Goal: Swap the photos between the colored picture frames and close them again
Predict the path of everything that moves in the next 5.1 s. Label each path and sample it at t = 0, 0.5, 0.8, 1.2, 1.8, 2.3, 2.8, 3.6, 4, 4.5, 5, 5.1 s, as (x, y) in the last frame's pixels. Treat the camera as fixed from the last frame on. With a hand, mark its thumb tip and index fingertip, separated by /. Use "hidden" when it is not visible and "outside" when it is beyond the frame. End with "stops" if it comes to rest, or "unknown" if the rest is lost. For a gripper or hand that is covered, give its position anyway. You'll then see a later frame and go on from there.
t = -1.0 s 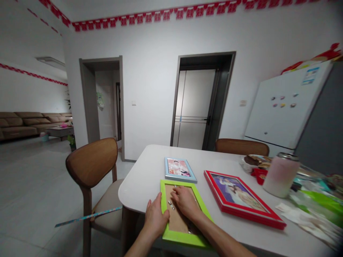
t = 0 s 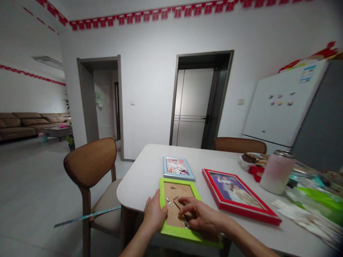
lime green picture frame: (184, 209) (184, 208) (186, 210) (186, 210) (190, 206) (190, 202) (190, 207) (188, 209) (191, 209) stops
brown backing board of the green frame: (182, 207) (183, 207) (183, 203) (148, 194) (144, 196) (141, 197) stops
photo of a woman in a yellow dress: hidden hidden hidden (184, 206) (189, 205) (181, 190) (158, 200) (160, 202) (160, 182) (194, 200) (189, 204) (189, 204)
left hand: (163, 208)/(159, 189) (164, 207)/(159, 189) (166, 199)/(162, 186) (141, 192)/(143, 185) (144, 195)/(140, 183) (187, 206)/(186, 186) (141, 209)/(139, 196) (161, 229)/(167, 207) (156, 194)/(161, 185) (174, 203)/(167, 190) (183, 233)/(178, 207) (182, 235)/(177, 207)
right hand: (187, 218)/(178, 214) (187, 216)/(180, 202) (187, 203)/(181, 195) (190, 196)/(190, 188) (206, 200)/(205, 188) (199, 192)/(200, 180) (206, 205)/(203, 198) (201, 207)/(199, 199) (192, 200)/(187, 192) (203, 191)/(196, 186) (197, 194)/(193, 196) (197, 194)/(196, 196)

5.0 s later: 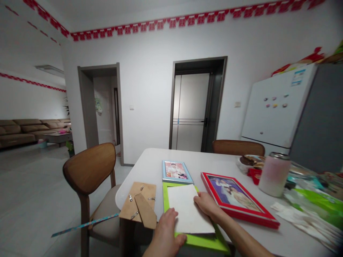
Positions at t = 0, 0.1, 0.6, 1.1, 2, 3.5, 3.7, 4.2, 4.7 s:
lime green picture frame: (190, 214) (190, 214) (190, 215) (190, 215) (188, 209) (183, 209) (183, 210) (182, 210) (182, 215)
brown backing board of the green frame: (139, 202) (139, 202) (141, 201) (178, 202) (188, 209) (183, 208) (183, 208) (179, 208) (180, 214)
left hand: (182, 238)/(177, 212) (181, 240)/(176, 212) (128, 216)/(136, 200) (171, 217)/(177, 204) (191, 252)/(189, 231) (182, 242)/(179, 220) (182, 245)/(179, 220) (181, 245)/(179, 224) outside/(178, 228)
right hand: (196, 198)/(193, 200) (196, 198)/(195, 201) (173, 204)/(172, 197) (193, 216)/(191, 198) (202, 215)/(197, 208) (186, 220)/(178, 216) (176, 209)/(171, 209) (175, 205)/(169, 202) (175, 191)/(176, 194)

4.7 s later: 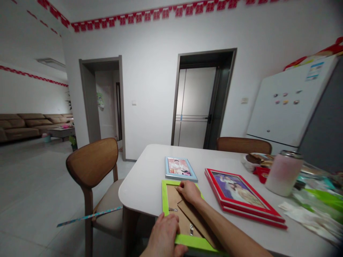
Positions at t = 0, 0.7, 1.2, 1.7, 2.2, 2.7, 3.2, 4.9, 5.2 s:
lime green picture frame: (187, 212) (187, 211) (201, 190) (237, 184) (238, 188) stops
photo of a woman in a yellow dress: hidden hidden (202, 185) (236, 183) (238, 187) stops
light blue picture frame: (180, 168) (180, 168) (180, 168) (180, 168) (183, 166) (186, 184) (186, 179) (183, 205) (183, 205)
pink photo with cream printed back: (180, 167) (180, 167) (180, 167) (180, 167) (182, 165) (186, 182) (182, 177) hidden hidden
left hand: (186, 254)/(182, 224) (190, 232)/(193, 230) (207, 191)/(198, 182) (230, 194)/(224, 183) (191, 183)/(184, 173) (196, 216)/(185, 194) (188, 201)/(183, 187) (173, 234)/(172, 212) (174, 234)/(173, 215)
right hand: (178, 187)/(179, 190) (186, 180)/(186, 186) (213, 199)/(205, 190) (258, 185)/(254, 180) (224, 183)/(216, 175) (204, 198)/(201, 187) (203, 195)/(200, 182) (194, 199)/(189, 200) (191, 196)/(187, 197)

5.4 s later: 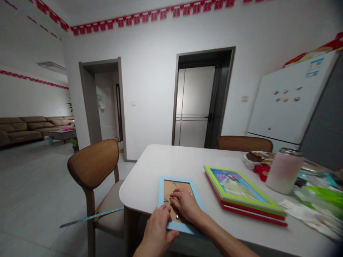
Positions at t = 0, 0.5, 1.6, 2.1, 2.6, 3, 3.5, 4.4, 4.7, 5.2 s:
light blue picture frame: (182, 203) (183, 205) (185, 213) (186, 204) (189, 202) (190, 206) (190, 207) (192, 210) (193, 208) (191, 207)
brown backing board of the blue frame: (181, 202) (180, 205) (174, 194) (145, 195) (141, 197) stops
pink photo with cream printed back: hidden hidden hidden (184, 202) (186, 198) (162, 192) (163, 203) (179, 188) (197, 205) (190, 202)
left hand: (175, 235)/(174, 212) (177, 240)/(174, 217) (163, 198)/(160, 186) (134, 196)/(133, 187) (201, 222)/(192, 195) (153, 192)/(150, 181) (153, 215)/(150, 203) (169, 193)/(169, 187) (179, 221)/(176, 204) (183, 235)/(181, 214)
right hand: (174, 199)/(170, 200) (173, 188)/(172, 193) (178, 195)/(175, 189) (202, 204)/(201, 193) (204, 194)/(202, 181) (207, 203)/(205, 192) (207, 207)/(205, 201) (188, 190)/(183, 183) (205, 200)/(195, 193) (198, 193)/(194, 193)

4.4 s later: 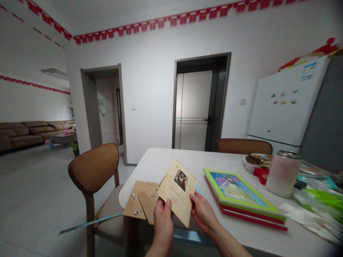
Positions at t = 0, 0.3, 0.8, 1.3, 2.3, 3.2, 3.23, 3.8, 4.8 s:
light blue picture frame: (191, 213) (191, 211) (190, 210) (189, 210) (182, 208) (183, 209) (183, 209) (181, 207) (185, 214)
brown backing board of the blue frame: (142, 200) (142, 200) (142, 200) (143, 199) (184, 207) (181, 208) (181, 207) (180, 205) (180, 212)
pink photo with cream printed back: (177, 191) (195, 208) (189, 205) (187, 207) hidden hidden hidden hidden hidden
left hand: (168, 196)/(168, 190) (178, 224)/(175, 207) (182, 239)/(180, 218) (130, 217)/(136, 201) (175, 227)/(179, 220) (179, 235)/(176, 221) (179, 236)/(176, 221) (178, 235)/(176, 217) (184, 249)/(178, 228)
right hand: (187, 193)/(182, 186) (204, 203)/(194, 196) (197, 197)/(194, 197) (172, 202)/(170, 195) (195, 232)/(191, 215) (194, 205)/(196, 213) (194, 206)/(195, 211) (187, 238)/(179, 227) (178, 189)/(177, 192)

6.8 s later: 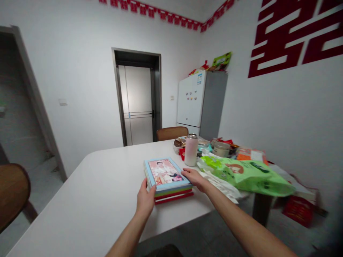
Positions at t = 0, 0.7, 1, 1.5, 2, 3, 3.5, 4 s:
lime green picture frame: (168, 181) (119, 179) (118, 183) (20, 253) stops
light blue picture frame: (166, 173) (115, 172) (115, 174) (97, 188) (88, 192) outside (120, 240) (124, 239)
brown backing board of the blue frame: hidden hidden hidden hidden hidden outside (120, 239) (123, 238)
pink photo with cream printed back: (166, 171) (116, 171) (116, 172) (97, 185) (88, 190) hidden hidden hidden
red picture frame with purple photo: (171, 192) (114, 189) (115, 191) (110, 201) stops
second red picture frame: (173, 198) (114, 194) (115, 196) (110, 205) stops
right hand: (182, 172)/(179, 172) (130, 173)/(130, 174) (139, 173)/(140, 168) (97, 190)/(106, 157) (104, 177)/(100, 201) (142, 226)/(140, 204) (143, 225)/(140, 209) (139, 220)/(135, 220)

